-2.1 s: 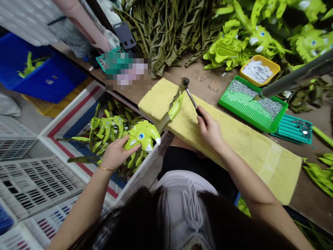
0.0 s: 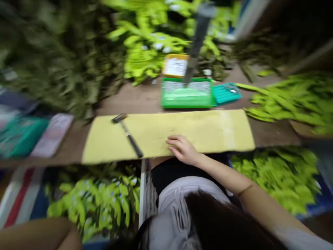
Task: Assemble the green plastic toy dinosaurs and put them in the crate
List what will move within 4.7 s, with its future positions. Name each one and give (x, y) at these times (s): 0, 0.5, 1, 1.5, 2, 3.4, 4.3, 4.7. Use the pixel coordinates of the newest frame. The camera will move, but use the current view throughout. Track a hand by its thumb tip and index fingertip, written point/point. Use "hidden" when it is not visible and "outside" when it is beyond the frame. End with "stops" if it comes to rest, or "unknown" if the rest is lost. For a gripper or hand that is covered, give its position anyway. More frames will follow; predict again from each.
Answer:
green dinosaur back shell half: hidden hidden (296, 159) (215, 114) (210, 113) (210, 113) (210, 115) (211, 123)
right hand: (167, 149)/(163, 144) (249, 161)/(251, 163) (294, 158)/(288, 159) (232, 87)/(230, 87) (230, 92)/(229, 90) (221, 86)/(219, 87) (221, 110)/(223, 100) (221, 125)/(218, 122)

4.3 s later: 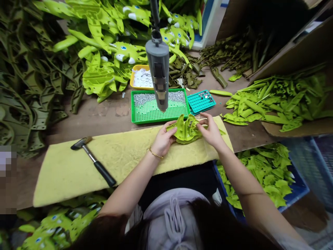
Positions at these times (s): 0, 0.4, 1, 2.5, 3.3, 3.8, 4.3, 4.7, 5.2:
green dinosaur back shell half: (187, 131) (188, 140) (178, 141) (176, 135) (182, 133) (176, 136) stops
long olive lattice limb: hidden hidden hidden (67, 138) (136, 148) (131, 147) (134, 144) (138, 138) (140, 141)
left hand: (180, 129)/(177, 122) (183, 126)/(176, 123) (196, 170)/(192, 157) (130, 151)/(127, 150) (171, 143)/(170, 132) (171, 142)/(171, 132) (168, 142)/(171, 133) (130, 143)/(120, 141) (133, 141)/(130, 142)
right hand: (199, 124)/(200, 113) (198, 142)/(195, 139) (187, 138)/(186, 137) (182, 142)/(180, 142) (183, 142)/(180, 143) (177, 135)/(173, 132) stops

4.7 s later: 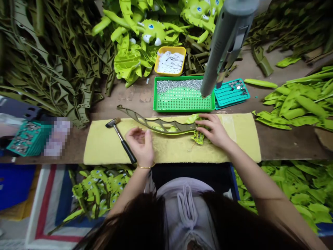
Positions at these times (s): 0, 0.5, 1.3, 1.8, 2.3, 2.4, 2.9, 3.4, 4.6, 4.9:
green dinosaur back shell half: (195, 127) (193, 129) (203, 126) (201, 125) (201, 126) (201, 125) (201, 127) (202, 126) stops
long olive lattice limb: (157, 125) (159, 128) (163, 130) (161, 130) (159, 129) (159, 129) (159, 129) (160, 130) (157, 128) (155, 126)
left hand: (150, 129)/(141, 125) (153, 128)/(150, 127) (197, 139)/(193, 136) (193, 135)/(189, 132) (193, 140)/(193, 134) (193, 140)/(193, 135) (194, 144)/(196, 138) (199, 139)/(196, 140) (199, 136)/(194, 139) (196, 134)/(192, 137)
right hand: (198, 129)/(195, 124) (197, 130)/(194, 125) (186, 153)/(200, 130) (195, 137)/(193, 136) (198, 137)/(195, 137) (198, 138)/(195, 137) (202, 144)/(202, 139) (205, 139)/(202, 136) (201, 142)/(200, 142) (198, 140)/(198, 141)

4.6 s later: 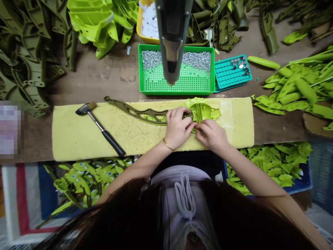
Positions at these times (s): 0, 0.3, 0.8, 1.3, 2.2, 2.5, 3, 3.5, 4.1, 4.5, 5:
green dinosaur back shell half: (200, 112) (199, 109) (196, 114) (196, 113) (198, 114) (198, 114) hidden hidden (192, 100) (194, 105) (210, 111)
long olive lattice limb: (147, 115) (144, 113) (139, 107) (137, 106) (148, 115) (148, 115) (148, 115) (148, 115) (128, 105) (116, 118) (127, 124)
green dinosaur face shell half: hidden hidden hidden outside (197, 145) (193, 134) (189, 112) (189, 112) (188, 114) (192, 117) (209, 110)
left hand: (196, 123)/(190, 126) (193, 121)/(188, 124) (187, 120)/(187, 122) (185, 120)/(187, 121) (154, 160)/(160, 158) (133, 139)/(133, 133) (139, 127)/(133, 126) (139, 127)/(134, 124) (144, 110)/(144, 113) (157, 126)/(166, 119) (167, 120)/(172, 110)
right hand: (198, 130)/(197, 129) (195, 127)/(194, 128) outside outside (210, 152)/(206, 132) (208, 139)/(206, 117) (202, 122)/(200, 101) (202, 122)/(199, 102) (216, 104)/(214, 116) (222, 105)/(216, 117) (195, 120)/(193, 108)

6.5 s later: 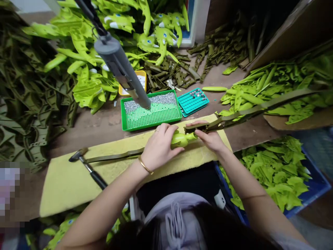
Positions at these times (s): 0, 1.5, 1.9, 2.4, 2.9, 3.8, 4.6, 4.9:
long olive lattice limb: (122, 155) (104, 148) (99, 150) (98, 155) (100, 158) (113, 150) (118, 147) (126, 157)
green dinosaur face shell half: (180, 140) (173, 128) (168, 131) (166, 134) (168, 134) (174, 150) (166, 150) (159, 142)
long olive lattice limb: (250, 112) (220, 86) (211, 78) (213, 78) (221, 83) (228, 85) (218, 109) (210, 101)
short olive cover piece: hidden hidden (212, 115) (189, 118) (189, 123) (195, 129) (196, 130) (195, 124)
green leaf-shaped cover piece: hidden hidden hidden hidden hidden hidden (238, 115) (213, 119)
left hand: (182, 147)/(178, 129) (176, 135)/(178, 124) (177, 133)/(178, 120) (177, 133)/(178, 120) (176, 139)/(177, 126) (188, 143)/(185, 128) (199, 135)/(192, 135) (195, 129)/(194, 119)
right hand: (194, 130)/(192, 126) (219, 69)/(225, 66) (211, 123)/(213, 112) (184, 126)/(187, 112) (181, 132)/(189, 114) (192, 126)/(187, 130) (236, 121)/(247, 115) (217, 118)/(210, 122)

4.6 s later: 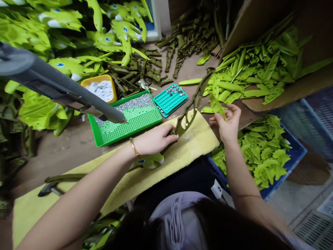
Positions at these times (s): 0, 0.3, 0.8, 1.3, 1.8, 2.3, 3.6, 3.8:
long olive lattice limb: (78, 176) (96, 182) (90, 185) (93, 180) (117, 172) (120, 177) (75, 182) (77, 181)
green dinosaur face shell half: (146, 160) (137, 153) (135, 154) (136, 152) (145, 152) (149, 154) (131, 165) (131, 166)
long olive lattice limb: (194, 104) (184, 97) (185, 99) (188, 98) (193, 100) (188, 101) (172, 120) (175, 119)
short olive cover piece: (176, 131) (174, 124) (173, 125) (175, 124) (179, 127) (178, 128) (155, 150) (154, 151)
green leaf-shaped cover piece: (217, 106) (192, 115) (184, 114) (185, 111) (189, 115) (187, 115) (167, 138) (167, 139)
left hand: (179, 135)/(174, 137) (175, 130)/(173, 119) (174, 130)/(172, 111) (175, 131)/(174, 113) (178, 136)/(176, 117) (181, 136)/(177, 120) (169, 137)/(169, 139) (169, 145)/(169, 139)
right hand: (215, 113)/(225, 104) (195, 113)/(190, 119) (188, 114)/(180, 109) (181, 119)/(179, 115) (182, 125)/(184, 117) (185, 125)/(179, 115) (170, 143)/(164, 136) (168, 143)/(161, 137)

